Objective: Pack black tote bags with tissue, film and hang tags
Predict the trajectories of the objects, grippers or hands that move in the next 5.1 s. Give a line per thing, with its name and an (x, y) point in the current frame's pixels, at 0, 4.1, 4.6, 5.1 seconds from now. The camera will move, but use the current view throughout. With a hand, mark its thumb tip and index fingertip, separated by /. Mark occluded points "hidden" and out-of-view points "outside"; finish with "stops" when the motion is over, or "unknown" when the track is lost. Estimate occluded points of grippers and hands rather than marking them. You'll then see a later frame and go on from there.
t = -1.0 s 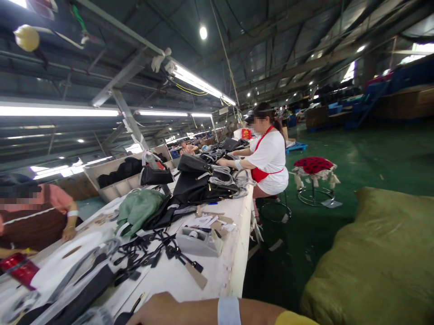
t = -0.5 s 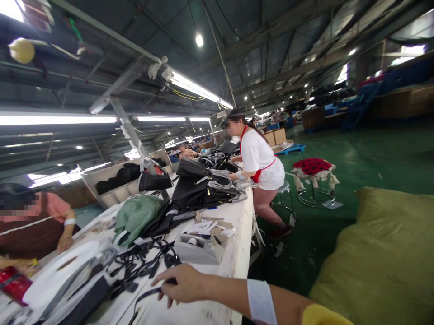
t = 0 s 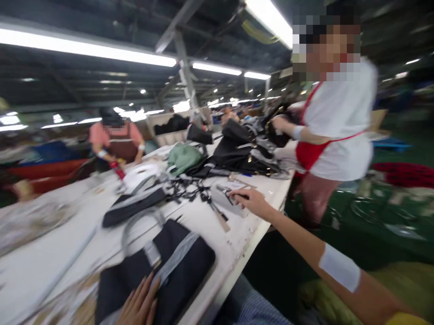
black leather hang tag with strap: (229, 196) hidden (170, 222) (160, 251)
right hand: (235, 198)/(229, 197) (205, 185)/(207, 193) (179, 224)/(175, 215) (153, 257)/(156, 255)

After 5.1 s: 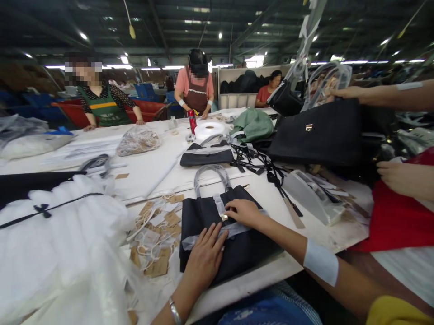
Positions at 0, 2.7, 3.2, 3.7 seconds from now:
black leather hang tag with strap: (231, 209) (347, 129) (310, 157) (274, 184)
right hand: (225, 211)/(225, 210) (352, 121)/(361, 110) (347, 129)/(338, 134) (271, 186)/(272, 192)

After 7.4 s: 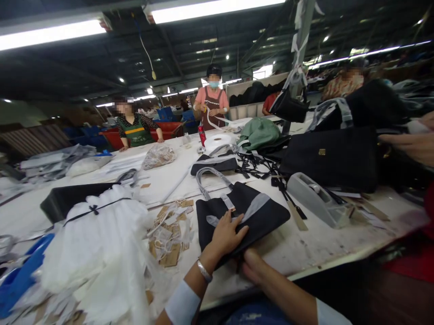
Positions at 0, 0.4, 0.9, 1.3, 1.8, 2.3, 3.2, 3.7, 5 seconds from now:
black tote bag with wrapped handles: (239, 219) (239, 225) (234, 228) stops
black leather hang tag with strap: hidden (254, 277) (260, 217) (252, 179) (230, 191) (238, 191) hidden hidden (238, 201)
translucent film strip: (248, 211) (248, 211) (248, 211) (248, 211) (248, 211) (248, 211) (248, 211) (248, 211) (238, 228)
left hand: (247, 229)/(243, 215) (242, 240)/(239, 221) (240, 238)/(237, 219) (240, 238)/(243, 222) (239, 237)/(242, 221) (240, 237)/(242, 222) (238, 238)/(243, 223) (239, 237)/(243, 223) (184, 235)/(182, 225)

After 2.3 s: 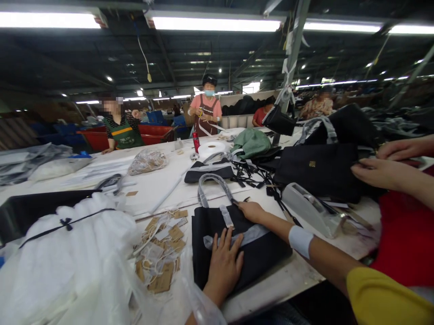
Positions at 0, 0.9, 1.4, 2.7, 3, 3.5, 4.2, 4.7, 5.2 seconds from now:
black leather hang tag with strap: (237, 203) hidden hidden (238, 217) stops
translucent film strip: (244, 237) (244, 237) (244, 237) (241, 243) (241, 245) (247, 231) (314, 184) (304, 190) (236, 238)
left hand: (241, 255)/(244, 238) (239, 256)/(244, 240) (240, 255)/(244, 239) (181, 255)/(178, 243) (168, 268)/(173, 254) (200, 255)/(191, 244) (197, 251)/(194, 242) (197, 257)/(201, 242) (198, 254)/(195, 245)
right hand: (240, 203)/(234, 195) (243, 208)/(239, 203) (234, 214)/(233, 202) (246, 247)/(240, 243) (244, 251)/(237, 246) (245, 237)/(242, 236) (317, 179)/(311, 182) (306, 192)/(296, 192) (224, 253)/(211, 248)

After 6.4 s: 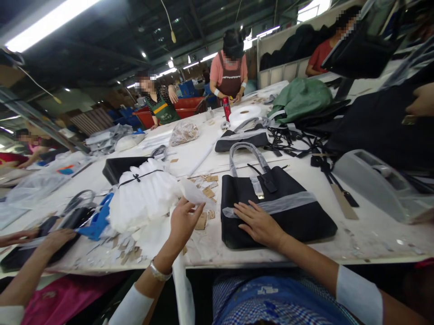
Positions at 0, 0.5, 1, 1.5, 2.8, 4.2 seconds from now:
translucent film strip: (195, 194) (210, 215) (231, 200) (227, 208) (248, 208) (250, 206)
left hand: (204, 205)/(202, 208) (225, 211)/(227, 211) (242, 203)/(237, 212) (261, 214)/(255, 216) (258, 214)/(264, 208) (224, 212)/(228, 212)
right hand: (241, 224)/(232, 211) (227, 226)/(225, 209) (221, 234)/(224, 213) (230, 251)/(222, 243) (274, 202)/(273, 197) (276, 201)/(273, 193)

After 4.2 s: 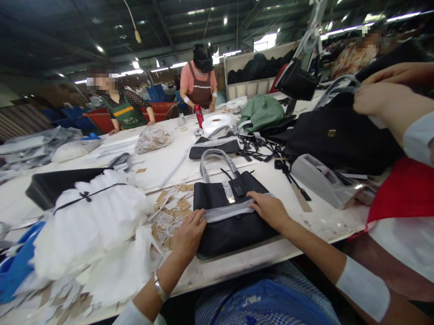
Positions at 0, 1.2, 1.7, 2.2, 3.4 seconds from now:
translucent film strip: (227, 213) (216, 216) stops
left hand: (202, 224)/(205, 223) (246, 229)/(249, 212) stops
right hand: (250, 204)/(248, 197) (331, 178)/(325, 175) (323, 173)/(332, 178) unknown

